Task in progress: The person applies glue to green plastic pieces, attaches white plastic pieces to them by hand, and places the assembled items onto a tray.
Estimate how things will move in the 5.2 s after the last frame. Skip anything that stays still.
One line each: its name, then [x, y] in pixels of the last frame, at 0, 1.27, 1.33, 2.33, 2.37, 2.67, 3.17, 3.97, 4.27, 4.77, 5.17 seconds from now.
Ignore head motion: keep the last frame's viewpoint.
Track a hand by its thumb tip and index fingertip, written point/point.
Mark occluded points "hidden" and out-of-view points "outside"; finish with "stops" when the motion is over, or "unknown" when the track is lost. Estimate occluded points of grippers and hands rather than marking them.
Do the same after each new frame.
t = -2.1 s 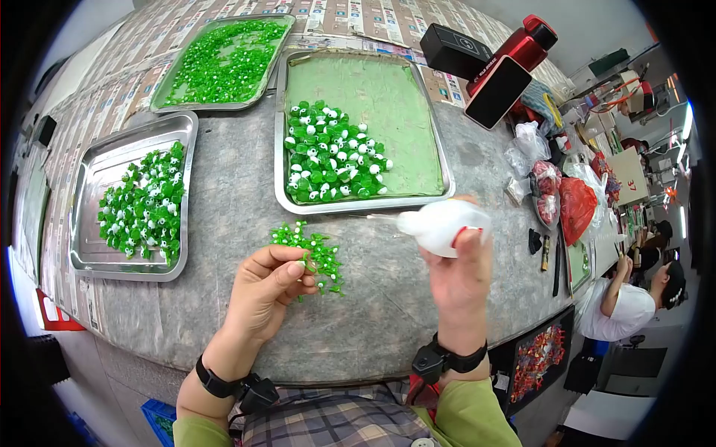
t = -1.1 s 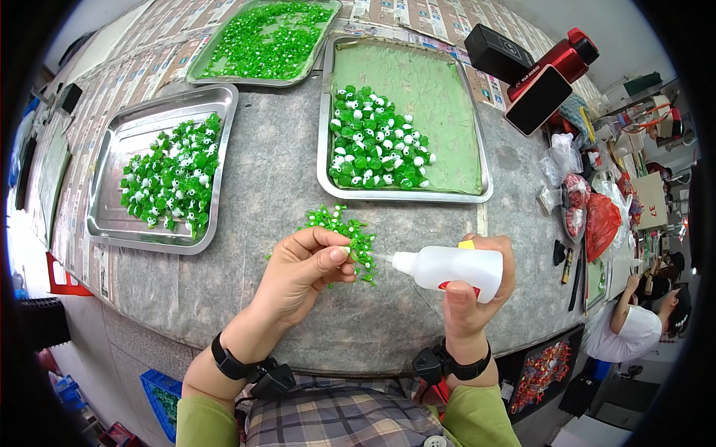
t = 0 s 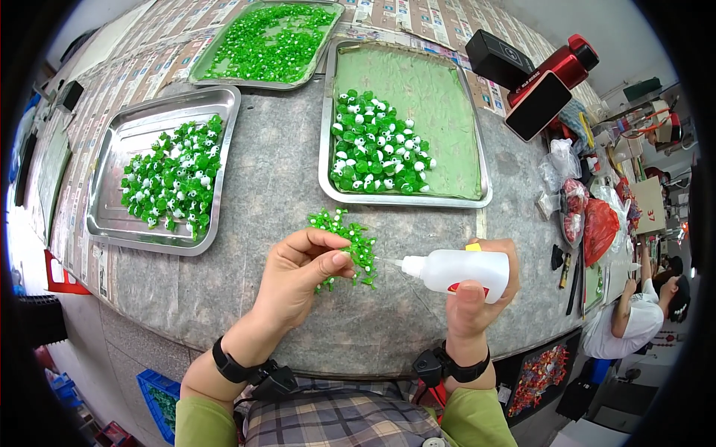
white glue bottle with red label: [461, 273] [526, 215] stops
small green plastic sprig: [348, 253] [346, 249] [341, 250] [365, 276] [365, 275] [360, 276] [358, 270] [360, 269] [362, 273] [190, 190] hidden
white and green plastic panda head: [432, 163] [432, 163] [432, 163] [370, 266] [370, 266] [369, 266] [369, 262] [370, 267] [371, 268] [188, 181] hidden
left hand: [341, 253]/[344, 245] [334, 248]/[333, 237] [333, 248]/[332, 238] [356, 274]/[359, 263] [354, 274]/[357, 263] [348, 273]/[351, 264] [349, 269]/[352, 260] [353, 273]/[353, 265] [357, 278]/[356, 270] [193, 206]/[213, 185] [346, 275]/[353, 254]
right hand: [464, 286]/[479, 252] [542, 205]/[565, 195] [528, 196]/[547, 183] [378, 273]/[377, 232] [378, 273]/[377, 231] [384, 263]/[369, 251] [382, 263]/[372, 252] [378, 269]/[371, 251] [381, 272]/[368, 254] [386, 274]/[386, 262] [378, 287]/[383, 274]

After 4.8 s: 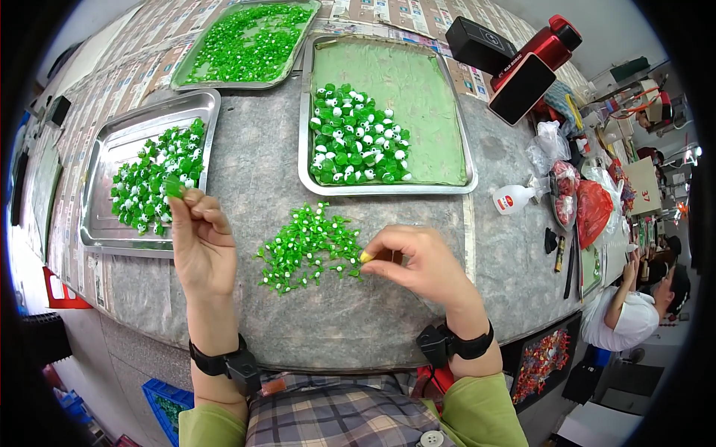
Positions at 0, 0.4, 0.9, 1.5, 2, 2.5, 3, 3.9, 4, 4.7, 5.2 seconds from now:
white glue bottle with red label: [511, 199] [511, 199] [511, 199] [512, 199] [488, 222] [440, 266] [430, 267] [443, 262] [440, 263] [515, 198] [514, 195]
small green plastic sprig: hidden hidden [361, 276] [330, 252] [333, 251] [335, 253] [335, 251] [330, 244] [331, 243] [325, 242] [323, 239]
left hand: [178, 208]/[197, 186] [330, 267]/[335, 246] [352, 282]/[354, 268] [318, 246]/[323, 238] [321, 247]/[329, 239] [324, 246]/[328, 242] [324, 246]/[328, 242] [322, 246]/[325, 236] [323, 246]/[324, 235] [320, 244]/[321, 233] [313, 240]/[312, 232]
right hand: [372, 265]/[371, 253] [364, 279]/[369, 266] [373, 265]/[372, 247] [510, 199]/[519, 191] [493, 250]/[495, 204] [410, 288]/[454, 246] [403, 286]/[444, 249] [421, 280]/[459, 245] [418, 280]/[456, 245] [532, 197]/[531, 178] [513, 195]/[520, 182]

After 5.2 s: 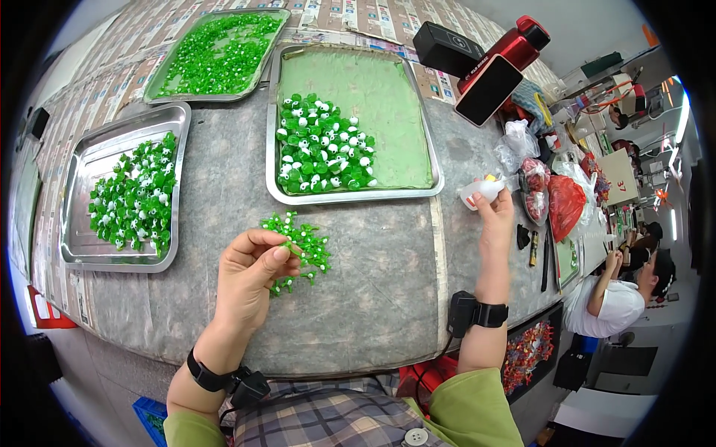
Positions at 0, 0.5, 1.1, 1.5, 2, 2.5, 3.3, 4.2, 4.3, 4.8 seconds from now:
small green plastic sprig: [291, 247] [290, 247] [309, 264] [315, 269] [308, 260] [313, 264] [309, 269] hidden hidden hidden
white and green plastic panda head: [371, 182] [371, 182] [343, 251] [328, 265] [324, 257] [323, 261] [316, 256] hidden hidden hidden
small green plastic sprig: hidden hidden hidden hidden hidden hidden hidden [337, 256] [327, 265] [290, 248]
left hand: [281, 249]/[280, 240] [281, 249]/[281, 240] [298, 264]/[298, 255] [304, 268]/[306, 259] [297, 259]/[299, 250] [307, 266]/[306, 260] [294, 264]/[291, 256] [320, 280]/[319, 253] [323, 281]/[322, 254] [280, 246]/[284, 241]
right hand: [480, 193]/[487, 180] [401, 178]/[409, 164] [350, 254]/[355, 221] [335, 267]/[335, 234] [333, 261]/[324, 250] [331, 267]/[328, 250] [339, 252]/[330, 240] [341, 262]/[343, 251] [336, 263]/[334, 254] [523, 195]/[530, 188]

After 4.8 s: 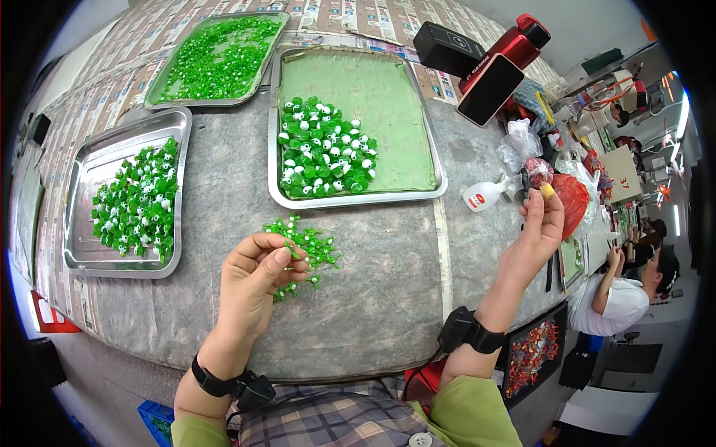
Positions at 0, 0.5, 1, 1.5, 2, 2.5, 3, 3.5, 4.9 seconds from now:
white glue bottle with red label: [482, 196] [495, 189] [422, 262] [400, 272] [405, 265] [407, 269] [400, 267] [479, 195] [475, 204]
small green plastic sprig: [293, 253] [302, 261] [307, 264] [306, 263] [304, 260] [302, 259] [301, 257] [295, 254] [313, 270]
left hand: [283, 250]/[288, 246] [292, 261]/[294, 254] [295, 261]/[297, 255] [294, 259]/[299, 253] [293, 258]/[297, 256] [295, 260]/[293, 252] [295, 261]/[291, 249] [289, 258]/[288, 247] [303, 271]/[308, 262]
right hand: [526, 195]/[533, 188] [490, 189]/[490, 180] [412, 296]/[443, 236] [377, 293]/[416, 253] [386, 287]/[424, 247] [393, 285]/[428, 248] [389, 284]/[422, 248] [479, 198]/[486, 182] [335, 274]/[326, 253]

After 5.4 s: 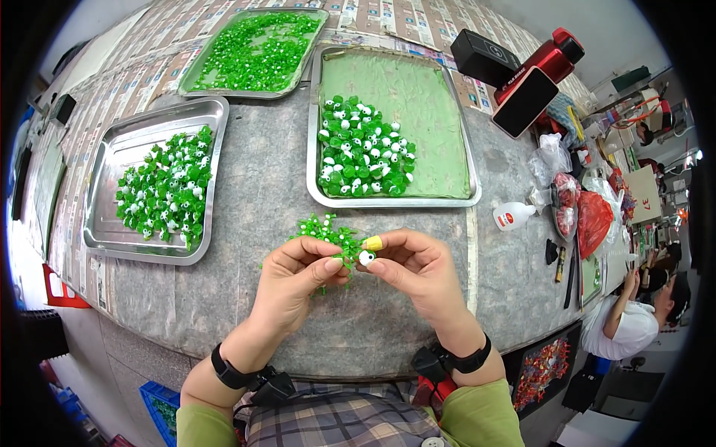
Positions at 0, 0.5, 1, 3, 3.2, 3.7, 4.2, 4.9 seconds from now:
white glue bottle with red label: [512, 216] [512, 216] [512, 216] [512, 216] [512, 216] [512, 216] [512, 216] [534, 209]
small green plastic sprig: hidden hidden hidden hidden hidden [361, 270] [350, 267] [340, 261]
left hand: [333, 261]/[336, 252] [339, 266]/[340, 255] [338, 266]/[339, 255] [190, 211]/[223, 198] [260, 232]/[285, 226] [349, 276]/[356, 262] [334, 260]/[348, 258] [332, 257]/[346, 244]
right hand: [374, 267]/[367, 247] [373, 269]/[366, 249] [372, 268]/[366, 249] [349, 283]/[353, 275] [360, 277]/[363, 268] [365, 275]/[370, 263] [389, 267]/[400, 251] [522, 210]/[528, 195]

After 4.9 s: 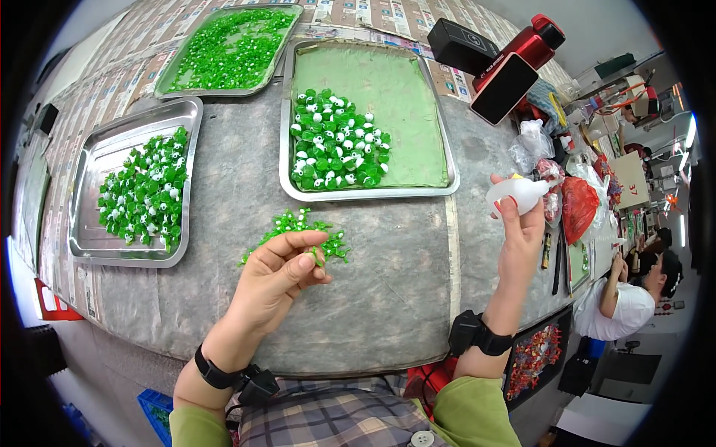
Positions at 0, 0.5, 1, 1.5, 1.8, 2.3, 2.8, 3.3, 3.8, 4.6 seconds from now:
white glue bottle with red label: [516, 196] [443, 262] [417, 270] [422, 263] [434, 268] [417, 266] [504, 191] [493, 205] stops
white and green plastic panda head: hidden hidden hidden hidden hidden hidden hidden hidden [399, 162] [336, 259]
right hand: [503, 198]/[509, 182] [434, 297]/[466, 232] [390, 295]/[435, 245] [402, 288]/[442, 238] [420, 291]/[452, 241] [406, 286]/[438, 242] [496, 197]/[507, 179] [484, 182]/[496, 168] [402, 179]/[403, 164] [349, 256]/[340, 243]

